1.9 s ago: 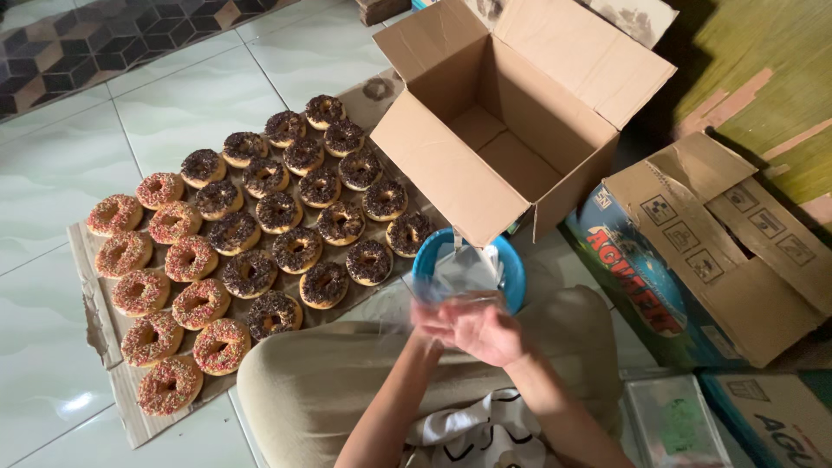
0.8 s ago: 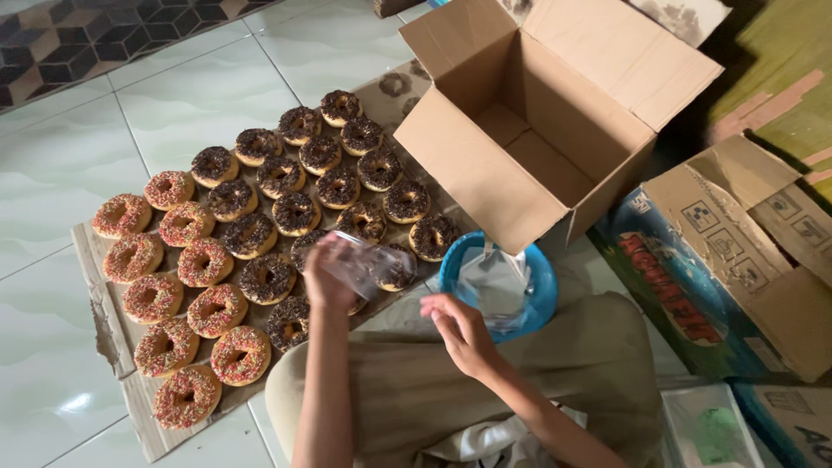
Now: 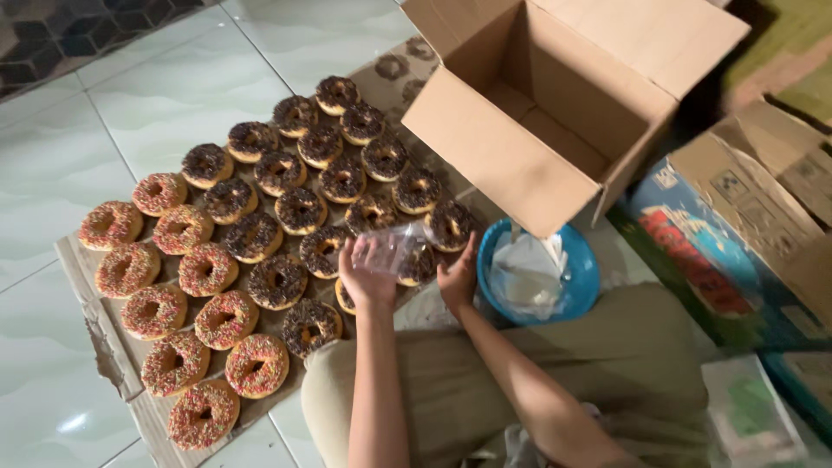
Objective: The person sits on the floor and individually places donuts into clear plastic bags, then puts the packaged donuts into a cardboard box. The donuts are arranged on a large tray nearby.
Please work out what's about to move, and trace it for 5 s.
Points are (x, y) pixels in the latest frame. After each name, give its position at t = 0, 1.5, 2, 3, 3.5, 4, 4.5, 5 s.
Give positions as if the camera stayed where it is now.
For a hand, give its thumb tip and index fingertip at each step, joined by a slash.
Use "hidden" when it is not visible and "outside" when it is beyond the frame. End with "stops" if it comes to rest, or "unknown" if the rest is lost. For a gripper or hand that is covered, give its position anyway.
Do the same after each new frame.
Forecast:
chocolate sprinkle donut: (450, 226) (497, 293) (510, 303) (506, 288) (462, 274) (513, 289) (532, 291) (488, 284)
clear plastic bag: (387, 251) (426, 279) (462, 280) (501, 289) (471, 279) (516, 287) (524, 290) (480, 284)
left hand: (350, 243)/(365, 242) (381, 280)/(383, 252) (451, 291)/(443, 263) (494, 290)/(483, 264) (476, 280)/(456, 265) (462, 255)/(473, 261) (444, 290)/(457, 286) (428, 274)/(483, 250)
right hand: (441, 262)/(477, 233) (489, 318)/(536, 258) (505, 334)/(556, 270) (512, 320)/(559, 263) (525, 287)/(512, 293) (555, 290)/(555, 291) (538, 319)/(541, 316) (500, 354)/(499, 337)

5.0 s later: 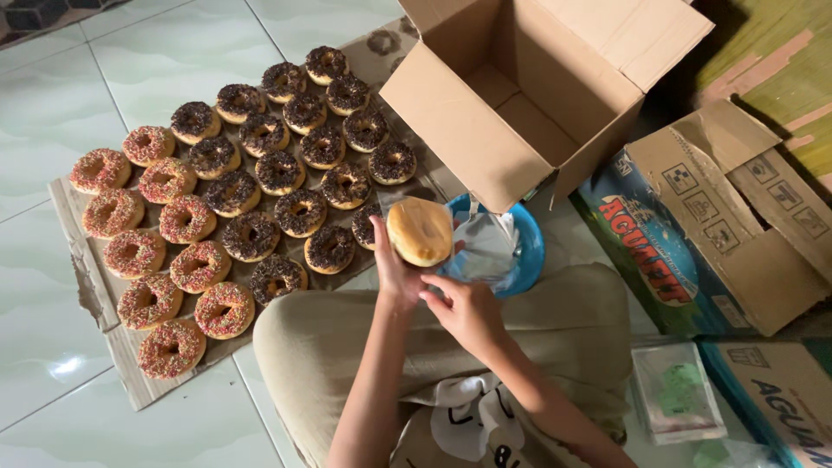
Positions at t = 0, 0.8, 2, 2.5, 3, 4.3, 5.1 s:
chocolate sprinkle donut: (420, 230) (397, 228) (416, 245) (467, 278) (433, 261) (483, 266) (483, 262)
clear plastic bag: (419, 234) (397, 241) (418, 247) (468, 269) (441, 256) (480, 255) (485, 255)
left hand: (370, 219)/(426, 205) (348, 221)/(385, 204) (373, 236)/(412, 218) (428, 249)/(433, 251) (386, 235)/(393, 238) (433, 228)/(438, 233) (455, 236)/(449, 240)
right hand: (425, 293)/(426, 279) (441, 296)/(436, 292) (446, 269)/(450, 250) (495, 245)/(499, 239) (497, 263)/(489, 257) (522, 238)/(512, 237) (531, 252)/(518, 234)

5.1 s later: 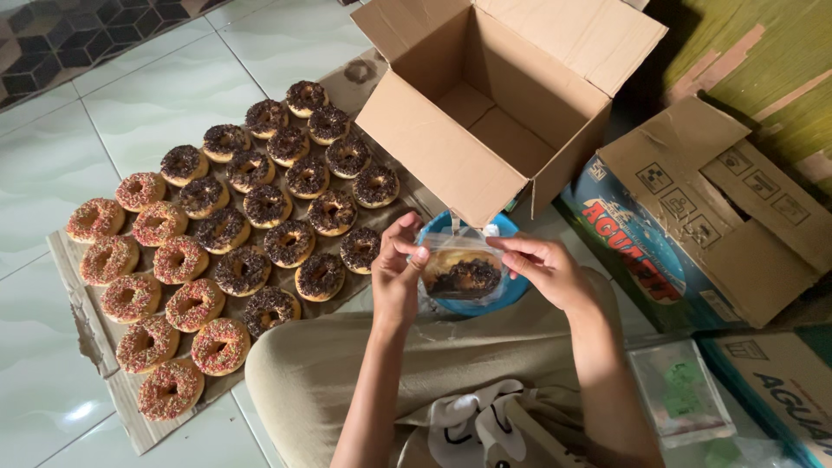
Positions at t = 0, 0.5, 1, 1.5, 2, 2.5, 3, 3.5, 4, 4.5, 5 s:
chocolate sprinkle donut: (462, 273) (476, 278) (454, 243) (526, 91) (535, 127) (544, 136) stops
clear plastic bag: (462, 266) (472, 272) (452, 239) (526, 93) (535, 126) (546, 134) stops
clear plastic bag: hidden hidden hidden hidden hidden hidden (454, 307) (483, 305) (464, 301) (447, 328) (441, 298)
left hand: (426, 251)/(421, 255) (424, 257)/(415, 236) (428, 225)/(418, 227) (457, 225)/(447, 227) (462, 271)/(456, 241) (456, 256)/(452, 255) (464, 289)/(412, 243) (468, 290)/(464, 279) (443, 268)/(443, 274) (452, 271)/(464, 284) (412, 265)/(430, 255)
right hand: (505, 260)/(492, 243) (505, 233)/(503, 236) (462, 236)/(466, 221) (524, 90)/(536, 76) (540, 114)/(541, 95) (518, 183)/(521, 182) (477, 294)/(471, 295) (511, 280)/(506, 279) (504, 269)/(490, 274) (480, 273)/(455, 278) (462, 269)/(436, 240)

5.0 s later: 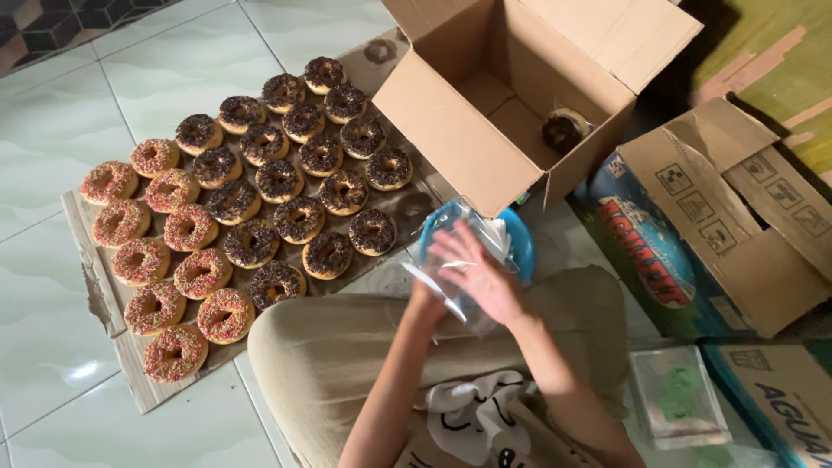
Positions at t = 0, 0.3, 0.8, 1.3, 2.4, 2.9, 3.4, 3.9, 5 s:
chocolate sprinkle donut: (389, 169) (389, 169) (389, 169) (389, 169) (407, 209) (438, 237) (443, 259) (439, 243) (446, 233)
clear plastic bag: (455, 279) (455, 270) (394, 214) (337, 174) (346, 191) (395, 217) (444, 258) (444, 249) (454, 244)
left hand: (428, 246)/(446, 238) (420, 239)/(433, 227) (364, 189)/(381, 190) (281, 159)/(307, 162) (296, 180)/(320, 179) (341, 228)/(352, 205) (403, 245)/(402, 223) (426, 251)/(423, 224) (446, 252)/(430, 214)
right hand: (480, 251)/(455, 222) (422, 285)/(438, 241) (395, 258)/(392, 235) (419, 160)/(412, 166) (423, 231)/(424, 200) (456, 265)/(456, 225) (453, 293)/(475, 255) (472, 282)/(484, 251) (481, 261)/(484, 247)

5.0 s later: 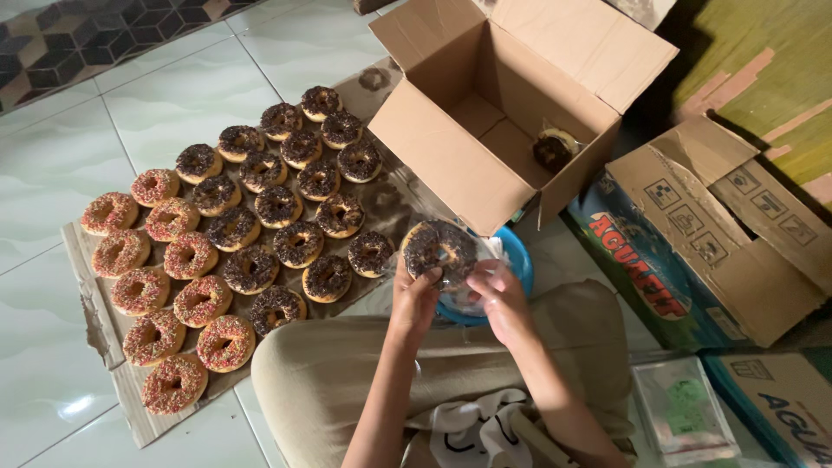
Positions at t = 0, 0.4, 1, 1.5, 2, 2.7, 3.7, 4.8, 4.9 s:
chocolate sprinkle donut: (438, 254) (445, 257) (464, 246) (444, 258) (427, 251) (387, 236) (481, 305) (478, 284) (478, 288)
clear plastic bag: (446, 264) (450, 264) (467, 254) (441, 258) (425, 261) (384, 239) (478, 293) (479, 274) (479, 281)
left hand: (438, 272)/(422, 235) (442, 273)/(433, 238) (411, 262)/(413, 259) (400, 247)/(447, 236) (391, 239)/(434, 230) (340, 239)/(383, 217) (441, 278)/(453, 273) (443, 267)/(436, 271) (442, 269)/(437, 274)
right hand: (472, 280)/(475, 266) (480, 276)/(482, 268) (485, 272)/(484, 270) (450, 315)/(450, 301) (432, 336)/(431, 333) (444, 322)/(449, 312) (503, 268)/(513, 271) (528, 275)/(517, 261) (527, 275)/(520, 268)

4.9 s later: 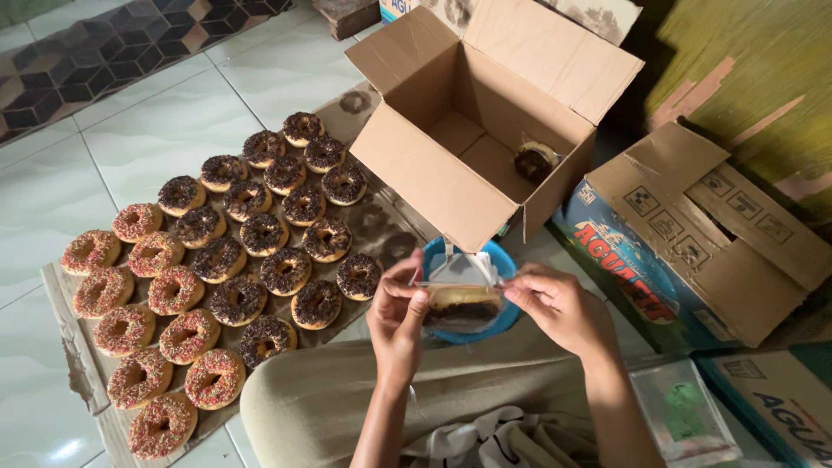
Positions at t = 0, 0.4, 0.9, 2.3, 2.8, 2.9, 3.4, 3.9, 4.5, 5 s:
chocolate sprinkle donut: (462, 307) (485, 315) (432, 296) (444, 313) (448, 323) (466, 308) (513, 121) (517, 169) stops
clear plastic bag: (462, 300) (484, 310) (433, 296) (445, 304) (449, 315) (465, 301) (510, 118) (517, 168) stops
left hand: (424, 291)/(419, 296) (450, 298)/(449, 269) (402, 278)/(408, 267) (394, 260)/(404, 251) (366, 250)/(377, 235) (344, 249)/(360, 238) (361, 253)/(378, 258) (360, 243)/(376, 249) (361, 245)/(378, 251) (408, 259)/(408, 255)
right hand: (508, 291)/(501, 285) (513, 271)/(508, 265) (542, 287)/(539, 286) (452, 331)/(448, 298) (460, 339)/(451, 307) (475, 322)/(470, 291) (507, 130)/(525, 111) (523, 150)/(524, 142) (506, 120)/(514, 125) (427, 351)/(424, 323)

